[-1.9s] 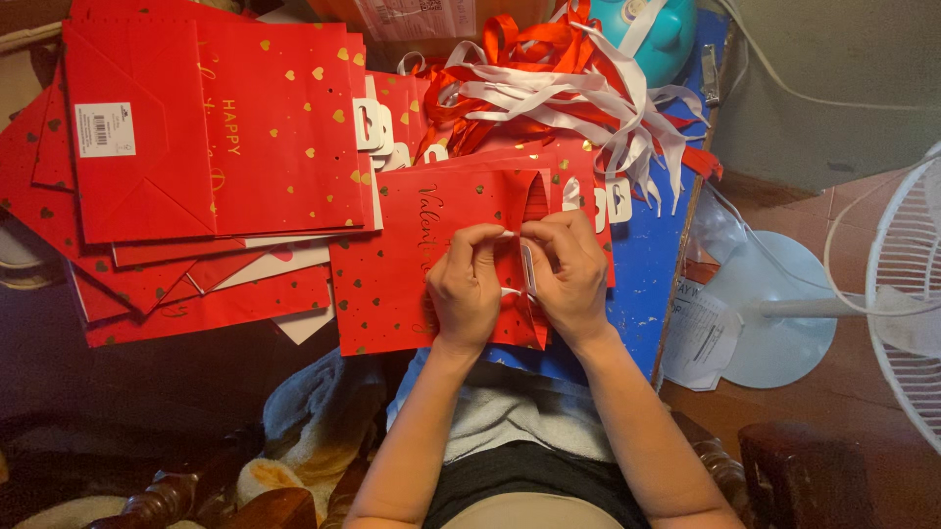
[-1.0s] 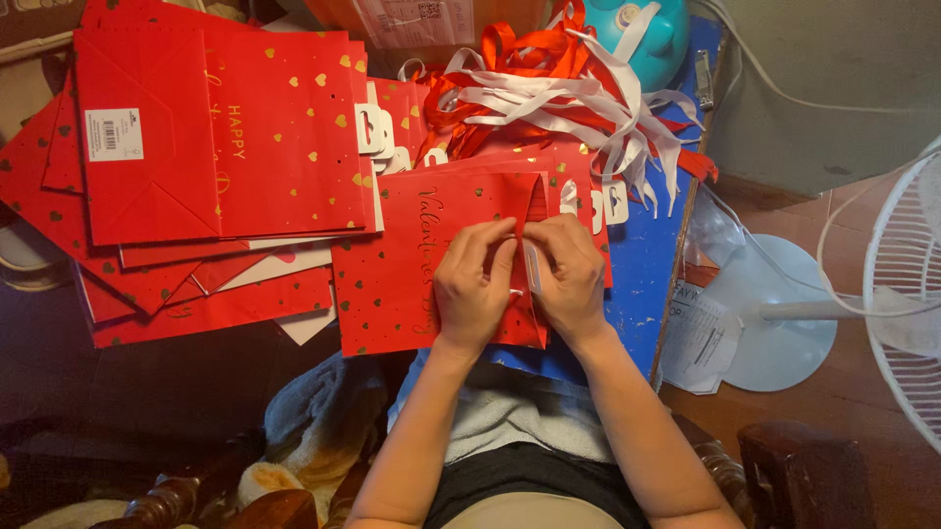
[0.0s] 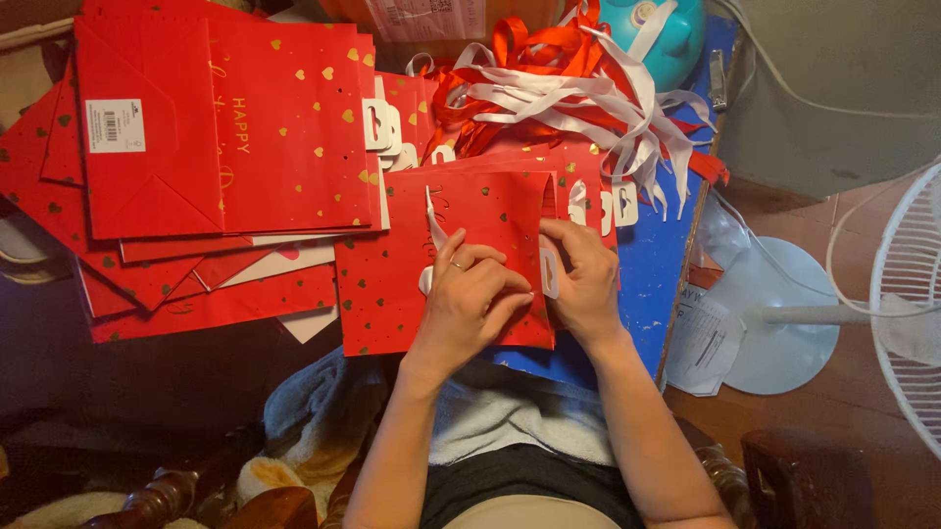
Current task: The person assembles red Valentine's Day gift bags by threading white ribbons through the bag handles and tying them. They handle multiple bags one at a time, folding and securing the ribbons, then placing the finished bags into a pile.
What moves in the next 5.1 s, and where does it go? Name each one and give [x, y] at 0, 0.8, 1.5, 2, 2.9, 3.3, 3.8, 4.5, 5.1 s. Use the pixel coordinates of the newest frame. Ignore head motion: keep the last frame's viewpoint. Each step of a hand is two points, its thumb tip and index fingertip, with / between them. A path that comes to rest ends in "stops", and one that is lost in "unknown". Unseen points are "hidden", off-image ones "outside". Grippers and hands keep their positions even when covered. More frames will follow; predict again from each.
white ribbon: [434, 257] [436, 258] [444, 259] [433, 256] [563, 268] [563, 261] [566, 246] [621, 237] [588, 240]
left hand: [529, 299]/[520, 289] [544, 315]/[508, 298] [522, 292]/[508, 301] [524, 292]/[511, 298] [524, 295]/[509, 303] [526, 297]/[510, 302] [528, 298]/[513, 297] [533, 298]/[516, 293] [515, 300]/[519, 296]
right hand: [537, 242]/[538, 222] [539, 316]/[542, 292] [560, 280]/[565, 273] [533, 303]/[537, 293] [558, 284]/[575, 262] [550, 280]/[563, 276] [537, 305]/[541, 289] [565, 280]/[578, 264] [543, 299]/[547, 283]

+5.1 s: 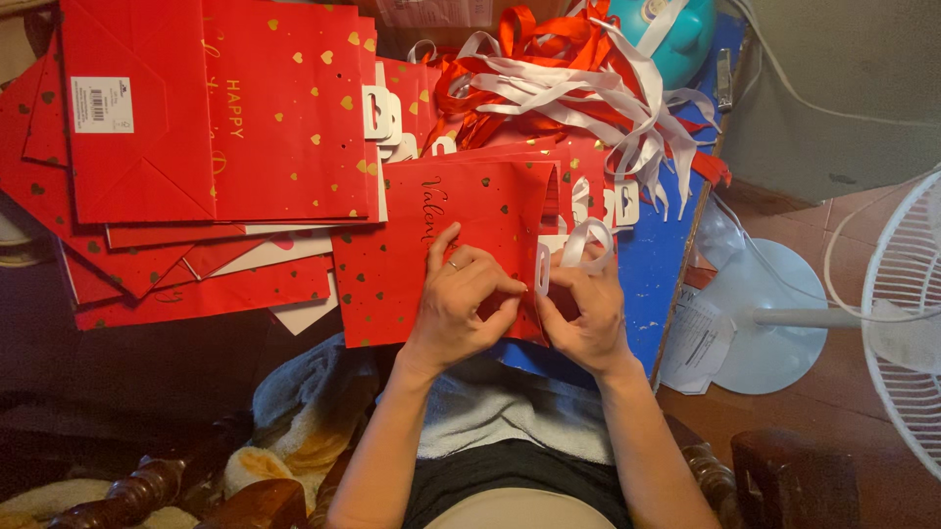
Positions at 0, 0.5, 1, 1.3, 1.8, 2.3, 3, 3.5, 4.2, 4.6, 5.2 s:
red Valentine's gift bag: [444, 254] [446, 254] [455, 251] [458, 252] [472, 283] [444, 233] [445, 239] [439, 249] stops
white ribbon: [588, 238] [591, 252] [636, 59] [555, 28] stops
white ribbon: hidden hidden hidden hidden hidden [540, 217] [534, 228] [535, 263] [496, 248] [474, 238] [473, 232]
left hand: [512, 296]/[516, 291] [523, 300]/[512, 297] [549, 331]/[541, 270] [533, 333]/[540, 285] [609, 500]/[613, 473] [540, 244]/[528, 207] [528, 245]/[519, 241] [526, 285]/[521, 277] [521, 256]/[508, 219] [486, 228]/[481, 220] [490, 228]/[482, 213]
right hand: [540, 295]/[544, 279] [550, 295]/[547, 282] [567, 130]/[571, 85] [599, 183]/[589, 138] [594, 253]/[592, 230] [562, 265]/[582, 211] [583, 242]/[577, 205] [528, 274]/[533, 240] [542, 238]/[536, 211] [533, 239]/[523, 220] [531, 240]/[524, 225]

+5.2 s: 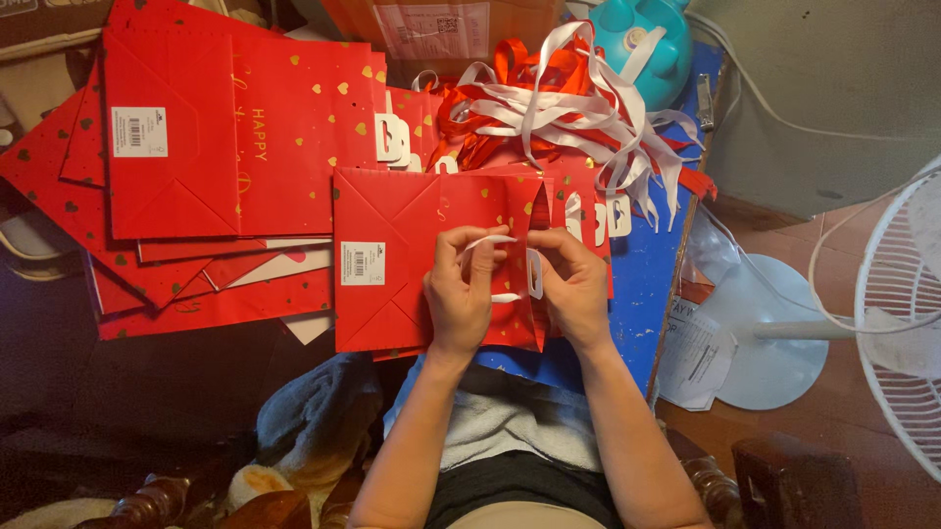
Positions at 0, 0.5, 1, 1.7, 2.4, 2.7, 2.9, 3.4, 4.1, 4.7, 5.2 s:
white ribbon: [473, 247] [468, 241] [469, 231] [495, 246] [506, 252] [503, 256] [501, 257] hidden hidden [495, 258] [451, 247]
left hand: [490, 242]/[482, 229] [489, 239]/[478, 220] [480, 236]/[462, 217] [493, 244]/[486, 235] [519, 245]/[512, 236] [518, 245]/[514, 239] [515, 244]/[511, 238] [521, 243]/[520, 230] [517, 240]/[516, 223] [511, 253]/[504, 239] [538, 307]/[519, 290]
right hand: [530, 254]/[522, 240] [532, 256]/[524, 240] [531, 258]/[523, 240] [533, 258]/[525, 239] [536, 250]/[535, 237] [535, 252]/[538, 237] [535, 249]/[537, 239] [535, 251]/[537, 239] [541, 247]/[535, 235] [541, 248]/[541, 230] [551, 253]/[541, 234]

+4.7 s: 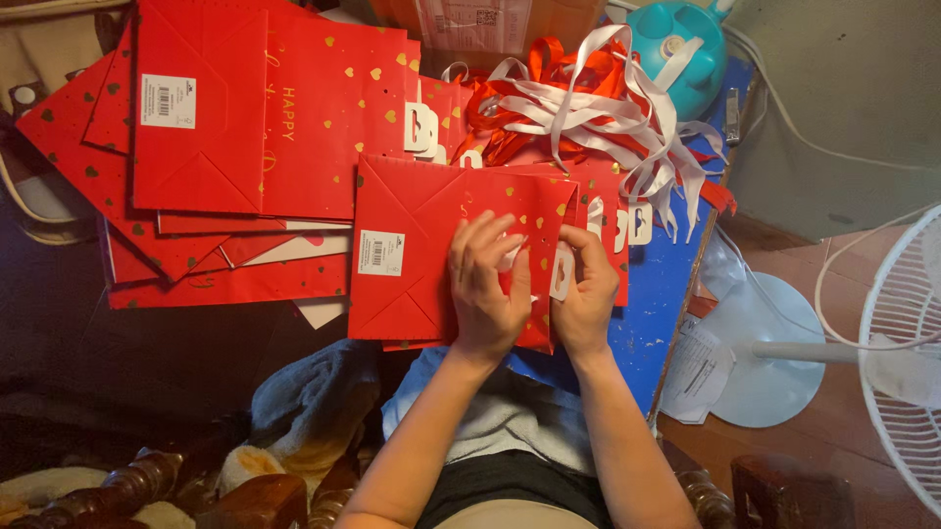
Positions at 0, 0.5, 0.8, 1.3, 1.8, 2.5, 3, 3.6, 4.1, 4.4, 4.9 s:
white ribbon: [509, 257] [464, 243] [468, 235] [470, 237] [470, 241] [469, 250] [451, 248] [514, 291] [548, 287] [544, 291] [559, 286]
left hand: [525, 253]/[519, 239] [547, 309]/[529, 291] [545, 288]/[531, 283] [553, 308]/[516, 297] [538, 292]/[520, 296] [537, 289]/[521, 293] stops
right hand: [553, 250]/[554, 233] [562, 257]/[554, 236] [567, 294]/[564, 269] [551, 310]/[545, 292] [555, 293]/[552, 272] [542, 298]/[547, 290] [545, 299]/[547, 292] [539, 296]/[542, 283] [552, 294]/[559, 276] [549, 290]/[552, 284] [545, 299]/[550, 277]

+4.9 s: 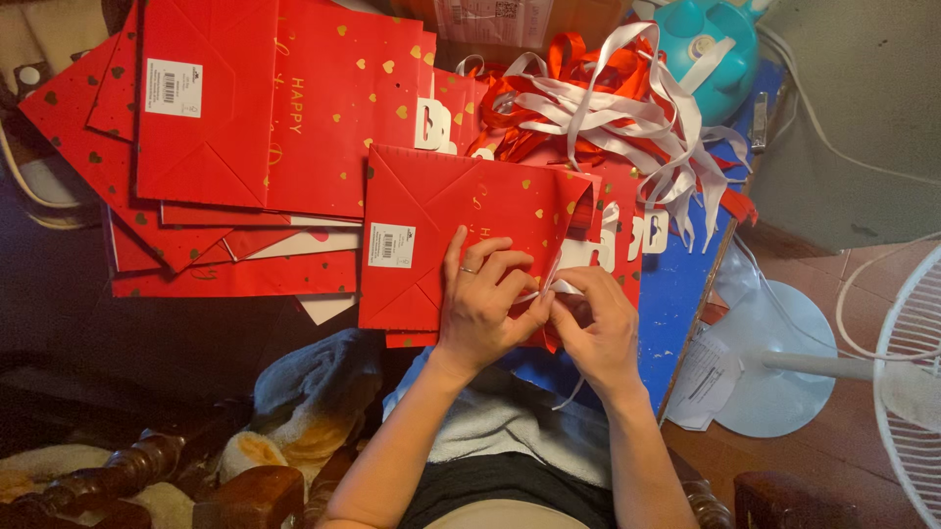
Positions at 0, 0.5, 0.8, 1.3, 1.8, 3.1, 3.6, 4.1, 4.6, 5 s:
red Valentine's gift bag: [462, 244] [462, 244] [462, 244] [464, 244] [474, 245] [465, 244] [451, 242] [307, 63] [201, 141] [201, 141]
white ribbon: [568, 288] [572, 285] [586, 293] [583, 309] [587, 311] [632, 297] [599, 88] hidden hidden hidden
left hand: [550, 294]/[530, 287] [551, 296]/[531, 287] [550, 296]/[530, 289] [555, 305]/[533, 291] [547, 308]/[541, 293] [545, 299]/[529, 281] [520, 278]/[500, 281] [445, 229]/[424, 183] [459, 170]/[434, 131] [609, 242]/[604, 200]
right hand: [553, 301]/[559, 279] [558, 301]/[566, 272] [563, 294]/[566, 285] [552, 299]/[562, 281] [561, 297]/[570, 290] [614, 279]/[601, 248] [560, 248]/[577, 159] [471, 132]/[472, 77] [459, 151]/[454, 99] [598, 216]/[601, 180]

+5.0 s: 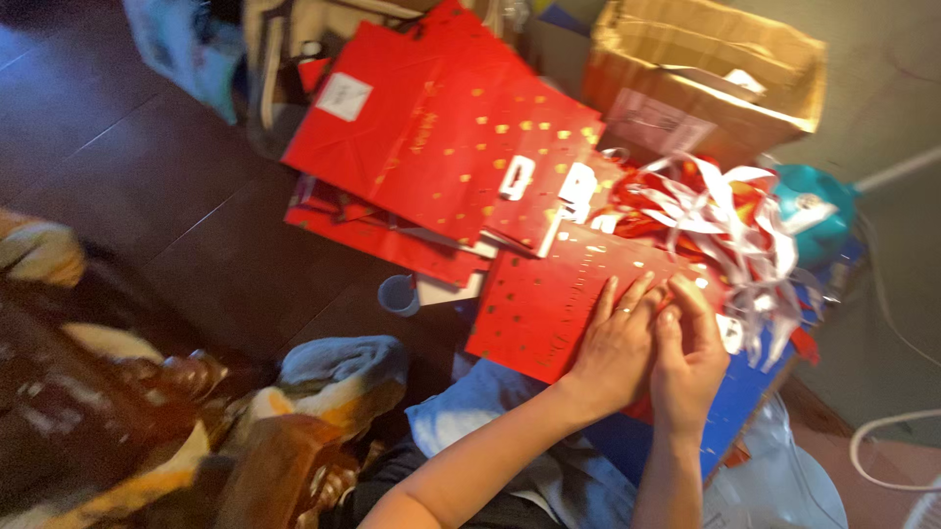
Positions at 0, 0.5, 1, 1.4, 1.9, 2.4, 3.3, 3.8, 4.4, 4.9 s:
red Valentine's gift bag: [581, 316] [581, 316] [581, 316] [581, 316] [563, 321] stops
white ribbon: [664, 335] [664, 335] [664, 335] [654, 344] [625, 352] [601, 349] [629, 345] [620, 327] [627, 331] [629, 324]
left hand: [664, 340]/[670, 302] [623, 339]/[614, 301] [622, 336]/[615, 328] [613, 359]/[606, 351] [588, 359]/[580, 356] [564, 352]/[562, 347] [615, 353]/[614, 337] [618, 353]/[616, 317] [619, 351]/[621, 328] [618, 348]/[618, 314]
right hand: [665, 312]/[676, 282] [664, 346]/[667, 328] [634, 342]/[663, 318] [638, 362]/[646, 344] [600, 348]/[596, 332] [620, 379]/[610, 383] [618, 361]/[615, 341] [624, 363]/[622, 348] [625, 362]/[628, 346] [624, 361]/[627, 343]

